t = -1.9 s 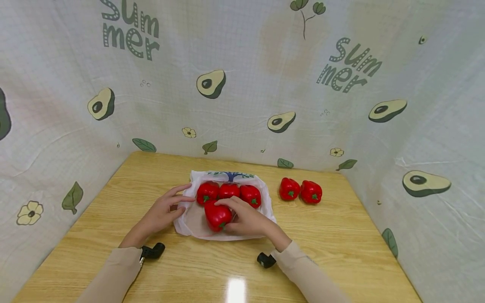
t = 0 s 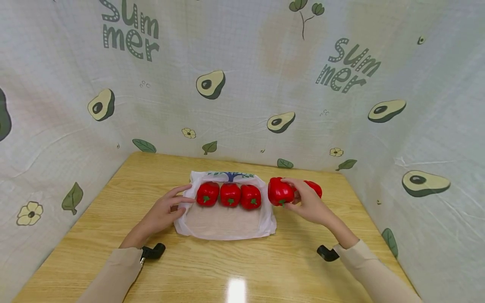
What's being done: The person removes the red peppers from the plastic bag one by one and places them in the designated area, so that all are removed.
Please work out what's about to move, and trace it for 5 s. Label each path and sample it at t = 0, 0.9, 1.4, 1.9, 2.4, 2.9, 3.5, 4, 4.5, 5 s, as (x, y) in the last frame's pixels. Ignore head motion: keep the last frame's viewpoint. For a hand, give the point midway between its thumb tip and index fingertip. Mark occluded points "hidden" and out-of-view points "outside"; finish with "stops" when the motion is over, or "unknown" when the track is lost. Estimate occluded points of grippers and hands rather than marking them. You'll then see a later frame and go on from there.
red bell pepper: (280, 192) (311, 183) (322, 182) (328, 183) (333, 185) (333, 190) (333, 196) stops
right hand: (286, 196) (318, 185) (328, 184) (334, 185) (339, 187) (341, 192) (339, 199) (339, 200) (339, 199) (343, 194)

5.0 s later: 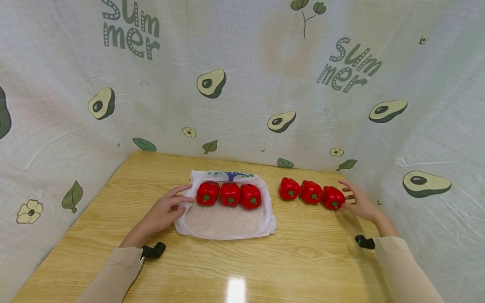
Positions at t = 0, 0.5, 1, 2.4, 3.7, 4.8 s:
right hand: (343, 194) (323, 184) (292, 187) (253, 195) stops

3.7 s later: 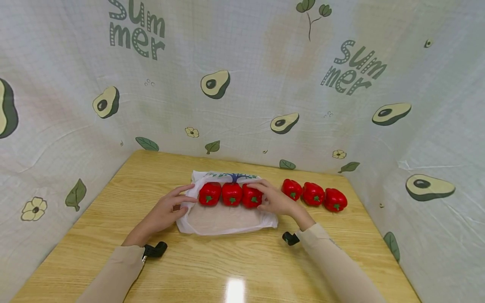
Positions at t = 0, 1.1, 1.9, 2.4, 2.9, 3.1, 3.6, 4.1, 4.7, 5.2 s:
red bell pepper: (252, 196) (251, 196) (251, 197) (253, 199) (255, 201) (256, 201) (257, 202) (260, 203) (269, 203) (276, 206)
right hand: (253, 198) (253, 197) (254, 199) (255, 202) (258, 203) (259, 204) (260, 205) (264, 206) (274, 207) (281, 210)

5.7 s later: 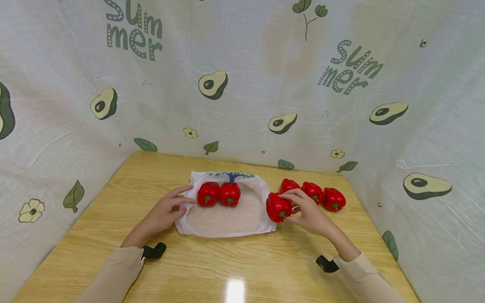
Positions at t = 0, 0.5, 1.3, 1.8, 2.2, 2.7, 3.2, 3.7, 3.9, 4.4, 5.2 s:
red bell pepper: (279, 207) (284, 209) (293, 214) stops
right hand: (284, 212) (290, 213) (299, 219) (300, 219) (301, 218) (301, 218) (303, 217) (301, 208) (297, 205) (276, 199) (244, 201)

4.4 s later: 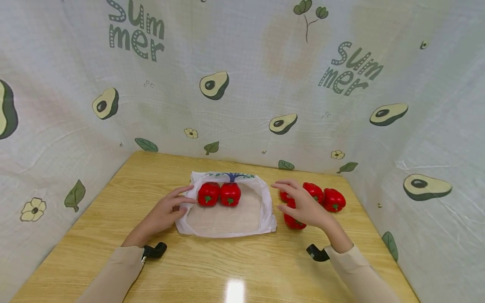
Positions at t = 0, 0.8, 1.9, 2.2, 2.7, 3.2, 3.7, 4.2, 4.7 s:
right hand: (277, 199) (245, 201) (229, 197) stops

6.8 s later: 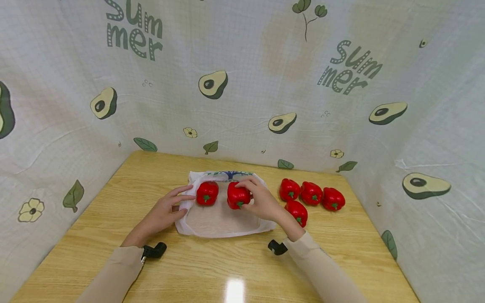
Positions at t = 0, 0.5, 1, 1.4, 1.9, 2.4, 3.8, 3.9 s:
red bell pepper: (239, 195) (250, 196) (265, 196) (277, 196) (285, 197) (291, 198) (303, 202) (304, 203)
right hand: (238, 199) (251, 201) (267, 202) (280, 201) (288, 202) (294, 202) (307, 206) (308, 207)

